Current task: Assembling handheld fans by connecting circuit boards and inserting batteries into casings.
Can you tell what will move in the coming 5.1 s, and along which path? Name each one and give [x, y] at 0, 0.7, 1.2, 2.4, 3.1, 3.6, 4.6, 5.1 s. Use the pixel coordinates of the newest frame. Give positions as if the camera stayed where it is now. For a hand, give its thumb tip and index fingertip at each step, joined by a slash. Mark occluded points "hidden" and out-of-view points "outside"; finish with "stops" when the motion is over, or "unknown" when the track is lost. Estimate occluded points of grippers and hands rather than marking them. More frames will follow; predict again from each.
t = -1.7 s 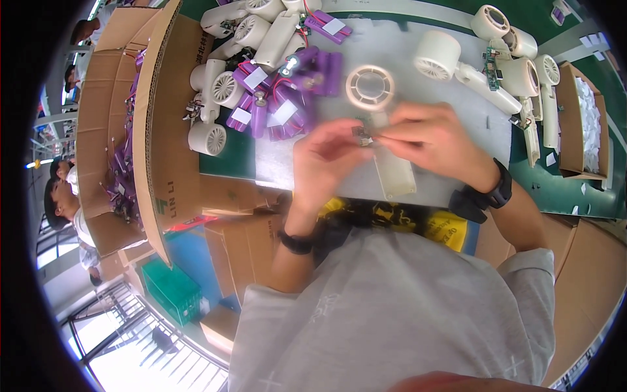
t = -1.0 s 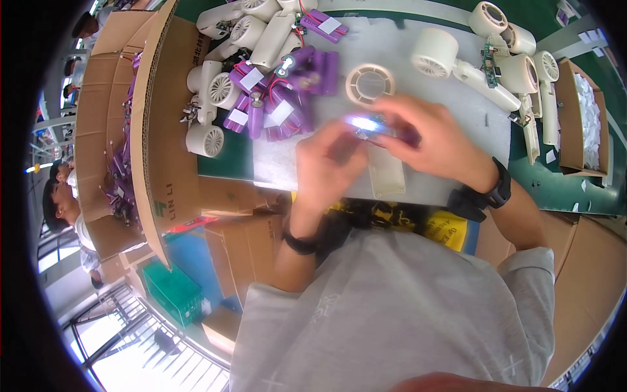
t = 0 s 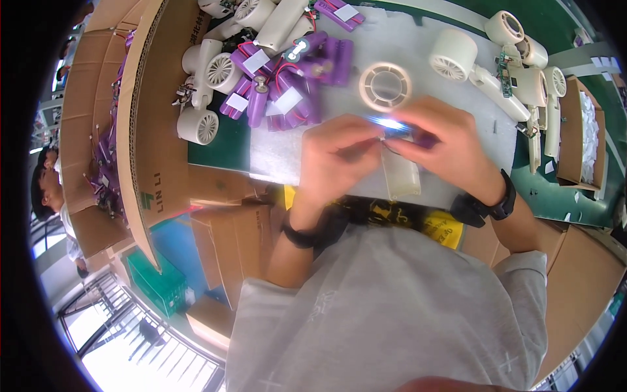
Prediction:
white fan casing with circuit board: [394, 132] [400, 132] [397, 135] [404, 127] [420, 116] [419, 121] [404, 128] [405, 131]
purple battery pack: [424, 139] [432, 141] [430, 144] [437, 133] [456, 133] [463, 141] [425, 173] [416, 174]
left hand: [370, 146]/[380, 126] [380, 147]/[389, 123] [385, 153]/[385, 120] [395, 142]/[405, 125] [414, 135]/[424, 115] [418, 137]/[426, 116] [399, 142]/[412, 123] [396, 143]/[413, 126]
right hand: [394, 144]/[391, 114] [398, 143]/[399, 122] [402, 137]/[405, 126] [412, 131]/[419, 123] [454, 151]/[445, 125] [461, 174]/[446, 130] [427, 207]/[414, 143] [416, 198]/[415, 156]

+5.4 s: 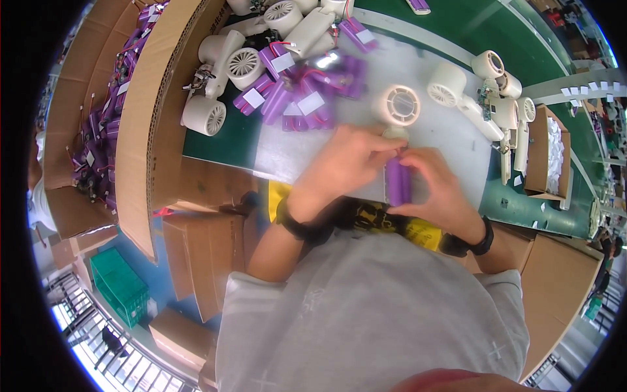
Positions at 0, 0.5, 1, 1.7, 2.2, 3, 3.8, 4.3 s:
white fan casing with circuit board: [397, 142] [397, 141] [397, 141] [392, 138] [395, 141] outside hidden hidden
left hand: [388, 153]/[405, 137] [391, 152]/[406, 138] [391, 165]/[406, 138] [386, 171]/[396, 136] [391, 173]/[404, 139] [338, 252]/[338, 223] [316, 212]/[313, 182] [300, 218]/[302, 192]
right hand: [396, 208]/[404, 164] [407, 203]/[403, 168] [404, 198]/[405, 172] [388, 161]/[394, 146] [391, 193]/[400, 166] outside outside outside

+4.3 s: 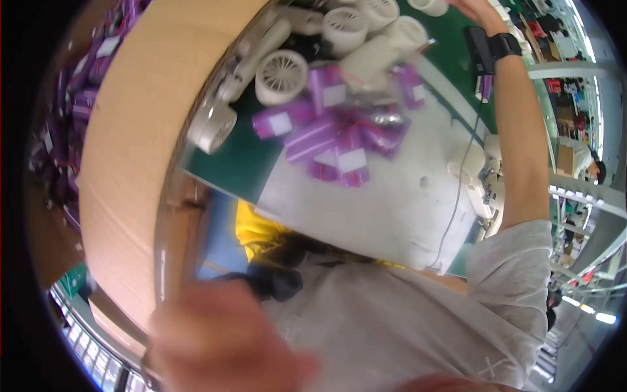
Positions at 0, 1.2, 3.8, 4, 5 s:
purple battery pack: [312, 140] [312, 140] [312, 140] [316, 123] [419, 215]
white fan casing: [431, 5] outside hidden hidden hidden
left hand: [328, 287]/[351, 279] [308, 206]/[325, 206] [316, 131]/[321, 97] [301, 121]/[306, 87] [386, 196]/[386, 146]

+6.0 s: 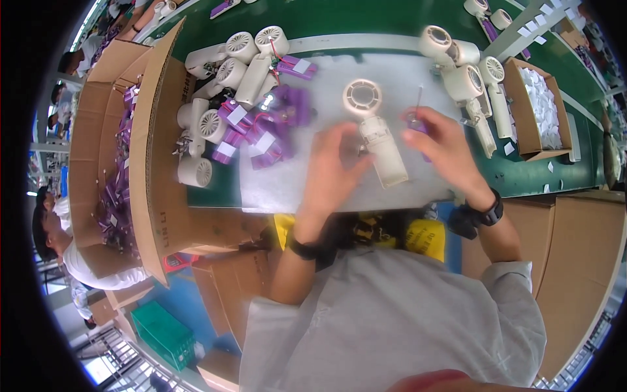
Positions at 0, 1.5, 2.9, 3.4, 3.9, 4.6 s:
white fan casing with circuit board: [374, 131] [376, 135] [377, 148] stops
purple battery pack: [420, 132] [413, 133] [406, 153] stops
left hand: [366, 153]/[355, 126] [359, 150]/[364, 137] [363, 164]/[365, 137] [363, 163]/[361, 142] [363, 165]/[362, 145] [362, 163]/[368, 135]
right hand: [401, 137]/[398, 123] [389, 143]/[394, 135] [383, 161]/[378, 153] [382, 157]/[377, 151] stops

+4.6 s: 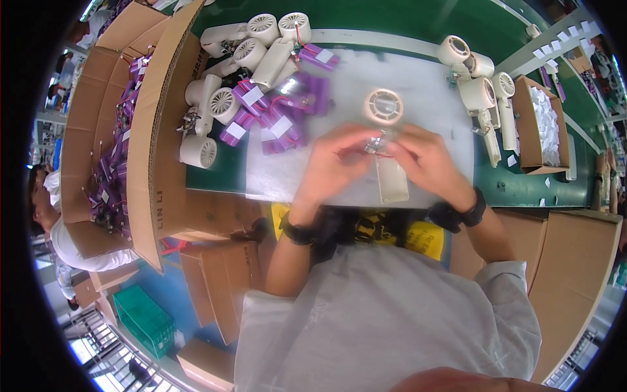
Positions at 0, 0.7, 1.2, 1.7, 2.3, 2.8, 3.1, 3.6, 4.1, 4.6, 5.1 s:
left hand: [370, 159]/[379, 131] [367, 155]/[376, 136] [372, 155]/[379, 139] [373, 156]/[381, 141] [380, 157]/[386, 134] [384, 162]/[393, 134] [384, 163]/[392, 134] [386, 160]/[392, 137] [384, 153]/[394, 139] [381, 161]/[396, 142] [370, 160]/[379, 140]
right hand: [389, 157]/[388, 145] [385, 153]/[383, 131] [389, 155]/[386, 133] [388, 154]/[385, 133] [400, 148]/[396, 133] [402, 154]/[397, 142] [401, 156]/[398, 145] [403, 160]/[397, 148] [403, 150]/[405, 136] [416, 189]/[415, 165] [505, 325]/[505, 373]

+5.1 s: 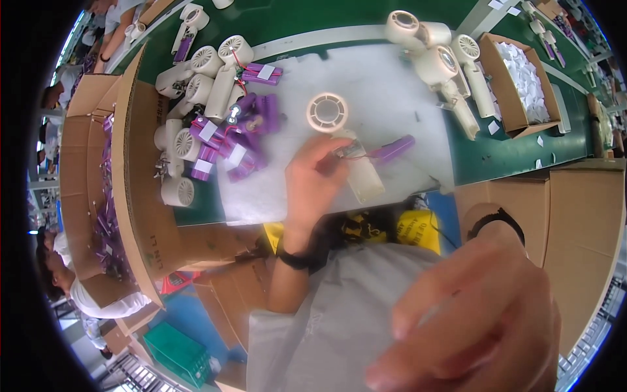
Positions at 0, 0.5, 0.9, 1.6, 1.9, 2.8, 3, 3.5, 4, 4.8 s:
white fan casing with circuit board: [347, 147] [351, 146] [354, 148] [354, 149] [353, 151] [346, 152] [347, 149] [349, 151] [371, 151] [375, 140]
purple battery pack: [394, 149] [392, 153] [392, 165] [390, 167] stops
left hand: [341, 164]/[345, 143] [345, 162]/[349, 140] [347, 164]/[353, 140] [349, 166]/[356, 145] [346, 168]/[354, 146] [340, 168]/[346, 146] [341, 166]/[347, 146] [344, 169]/[349, 147] [367, 170]/[373, 148] [376, 161]/[382, 141]
right hand: [463, 348]/outside [408, 152]/[406, 142] [407, 173]/[407, 162] [406, 174]/[406, 162] [404, 173]/[404, 164] [511, 96]/[513, 87] [506, 160]/[492, 121] [480, 372]/[398, 351] outside outside

